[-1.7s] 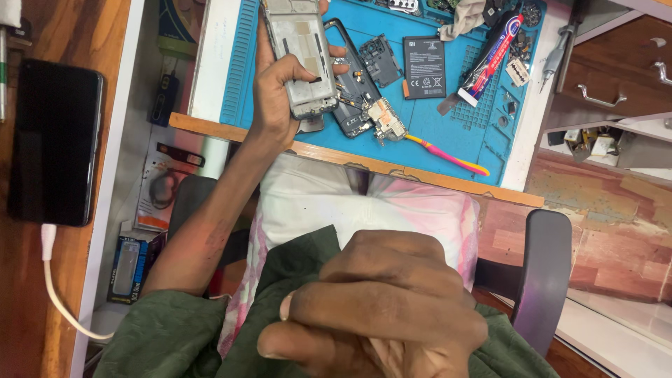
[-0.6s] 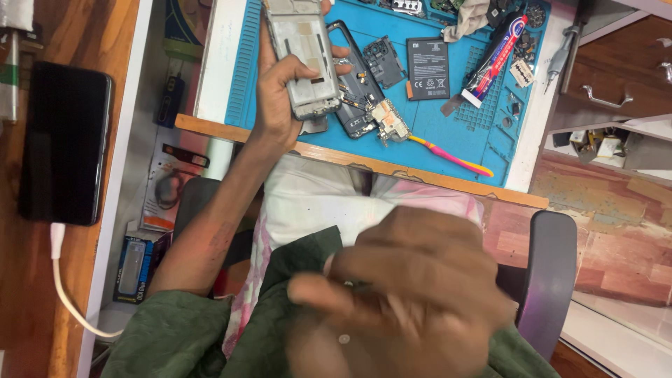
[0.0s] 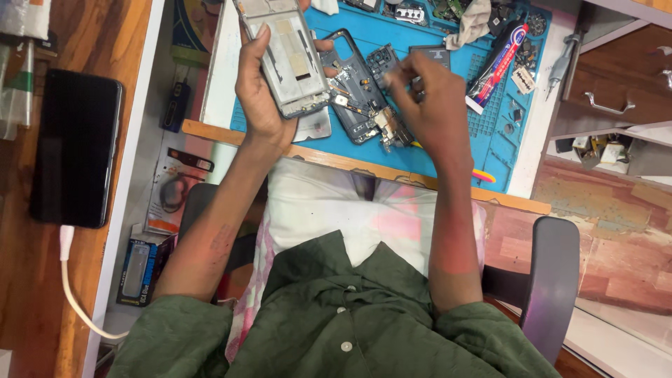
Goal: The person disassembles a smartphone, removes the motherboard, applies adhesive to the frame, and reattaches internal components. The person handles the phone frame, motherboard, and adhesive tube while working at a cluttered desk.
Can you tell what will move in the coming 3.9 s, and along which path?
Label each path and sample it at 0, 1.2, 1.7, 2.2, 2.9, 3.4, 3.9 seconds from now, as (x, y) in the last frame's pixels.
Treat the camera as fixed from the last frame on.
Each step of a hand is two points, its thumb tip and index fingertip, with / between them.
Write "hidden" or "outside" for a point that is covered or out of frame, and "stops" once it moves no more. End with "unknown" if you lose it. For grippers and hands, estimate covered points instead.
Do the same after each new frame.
gray metal phone frame: (286, 55) (283, 55) (284, 54) (279, 55) (290, 58) (292, 57) (315, 63)
phone motherboard: (390, 126) (389, 121) (427, 90) (373, 81) (370, 97) stops
left hand: (260, 34)/(286, 0) (259, 33)/(278, 0) (262, 31)/outside (260, 32)/(278, 7) (270, 31)/(297, 9) (272, 32)/(297, 8) (303, 42)/outside
right hand: (388, 79)/(401, 78) (384, 130)/(397, 92) (432, 99)/(439, 92) (372, 89)/(380, 68) (373, 130)/(385, 109) (382, 127)/(386, 108) (402, 87)/(415, 52)

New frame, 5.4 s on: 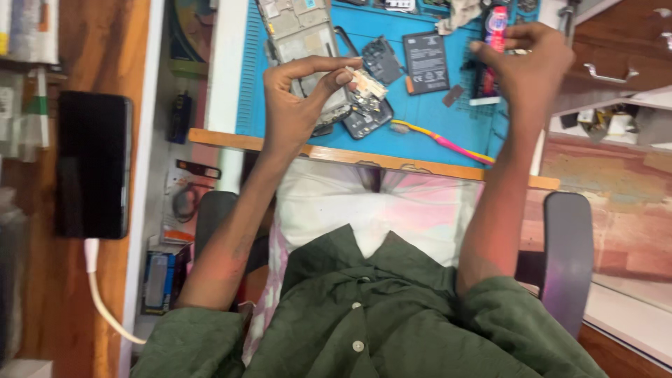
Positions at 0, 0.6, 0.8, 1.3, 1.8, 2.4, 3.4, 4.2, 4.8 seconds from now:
gray metal phone frame: (303, 50) (299, 54) (287, 53) (295, 51) (291, 51) stops
red and blue adhesive tube: (490, 55) (410, 98) (422, 80) (431, 94) (424, 96) (428, 96) stops
tiny round metal phone component: (348, 71) (335, 72) (326, 69) (336, 72) stops
left hand: (351, 73)/(354, 62) (337, 74)/(342, 70) (323, 74)/(334, 67) (331, 70)/(341, 66) stops
right hand: (475, 45)/(504, 29) (409, 143)/(411, 71) (416, 106)/(426, 74) (461, 88)/(437, 86) (446, 88)/(429, 83) stops

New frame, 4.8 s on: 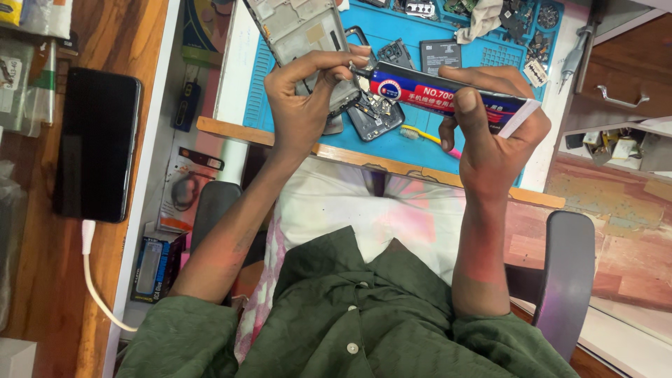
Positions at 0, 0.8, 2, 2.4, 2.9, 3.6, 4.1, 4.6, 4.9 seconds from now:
red and blue adhesive tube: (447, 97) (449, 96) (452, 99) (448, 98) (449, 96) (452, 100) (458, 97) (511, 70) (504, 68)
right hand: (464, 88)/(451, 83) (467, 88)/(455, 82) (467, 88)/(454, 86) (464, 90)/(452, 83) (468, 90)/(455, 83) (467, 90)/(455, 85) (491, 87)/(468, 82) (543, 59)/(536, 56) (525, 62)/(530, 59)

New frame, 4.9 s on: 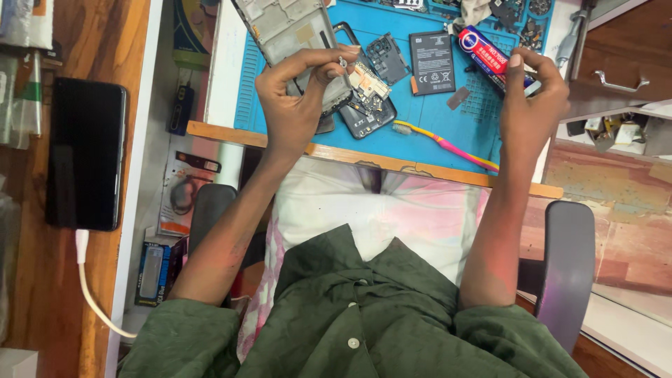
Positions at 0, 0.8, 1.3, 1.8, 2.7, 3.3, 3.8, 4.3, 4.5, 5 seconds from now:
gray metal phone frame: (294, 38) (319, 46) (330, 55) (329, 54) (321, 63) (322, 60) (320, 61) (321, 61) (319, 61) (314, 61)
tiny round metal phone component: (343, 63) (369, 85) (378, 98) (377, 98) (398, 89) (362, 101) (366, 104) stops
left hand: (339, 64)/(345, 56) (364, 82)/(370, 78) (370, 97)/(381, 83) (374, 96)/(377, 62) (306, 55)/(271, 3) (291, 44)/(276, 3) (292, 57)/(267, 8) (300, 50)/(271, 19) (299, 54)/(263, 15) (289, 58)/(252, 15)
right hand: (516, 54)/(521, 51) (416, 96)/(403, 93) (395, 98)/(378, 99) (386, 106)/(375, 88) (403, 91)/(402, 77) (377, 108)/(369, 96) (375, 111)/(373, 92) (369, 110)/(374, 95) (369, 107)/(366, 99) (371, 108)/(361, 99)

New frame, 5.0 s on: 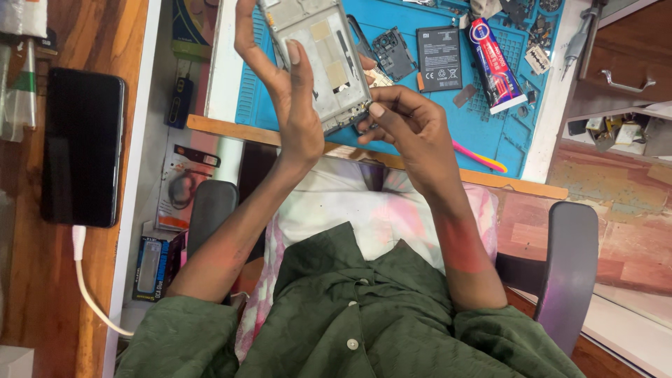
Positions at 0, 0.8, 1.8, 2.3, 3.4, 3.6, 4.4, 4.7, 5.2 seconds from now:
gray metal phone frame: (319, 59) (325, 61) (331, 64) (320, 64) (298, 58) (307, 61) (312, 65) (304, 63) (324, 68)
phone motherboard: (378, 79) (378, 79) (378, 79) (378, 79) (370, 80) (371, 84) (448, 59) (471, 63) (485, 92)
tiny round metal phone component: (371, 105) hidden hidden hidden (343, 106) (347, 114) (348, 119) (341, 113) hidden
left hand: (294, 55)/(257, 11) (296, 71)/(273, 16) (284, 74)/(274, 11) (273, 57)/(262, 5) (249, 30)/outside (256, 33)/outside (270, 38)/outside (257, 39)/outside (288, 44)/outside
right hand: (375, 107)/(365, 98) (377, 112)/(366, 106) (374, 115)/(366, 111) (369, 117)/(364, 110) (375, 97)/(382, 68) (379, 91)/(379, 71) (450, 68)/(465, 38) (464, 71)/(473, 65) (484, 94)/(508, 80)

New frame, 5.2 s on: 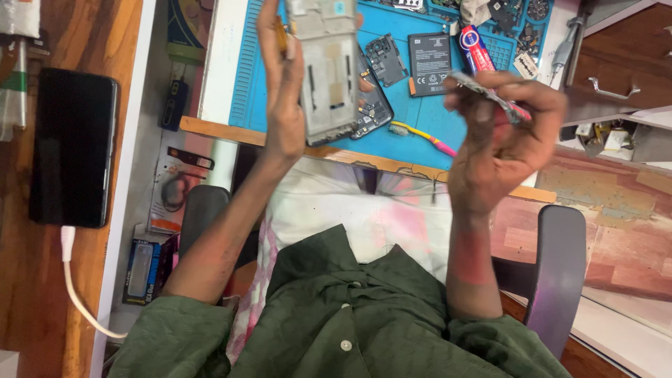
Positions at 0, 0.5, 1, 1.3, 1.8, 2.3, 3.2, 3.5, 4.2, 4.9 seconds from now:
gray metal phone frame: (326, 69) (373, 92) (374, 89) (349, 77) (333, 67) (316, 60) (315, 60) (313, 59) (317, 55) (258, 38)
phone motherboard: (487, 96) (424, 81) (397, 87) (377, 108) (372, 96) (362, 87) (370, 91) (370, 91) (370, 79) (320, 39)
left hand: (290, 46)/outside (379, 98)/(350, 20) (378, 102)/(349, 26) (377, 89)/(381, 70) (371, 84)/(361, 101) (356, 69)/(354, 89) (362, 77)/(356, 98) (362, 76)/(357, 94) (366, 88)/(358, 90) (320, 53)/(318, 50)
right hand: (484, 97)/(508, 83) (443, 96)/(439, 74) (445, 88)/(430, 71) (394, 122)/(401, 91) (409, 116)/(417, 87) (408, 116)/(409, 112) (408, 107)/(396, 102) (403, 112)/(395, 99) (400, 96)/(394, 85) (370, 78)/(372, 65)

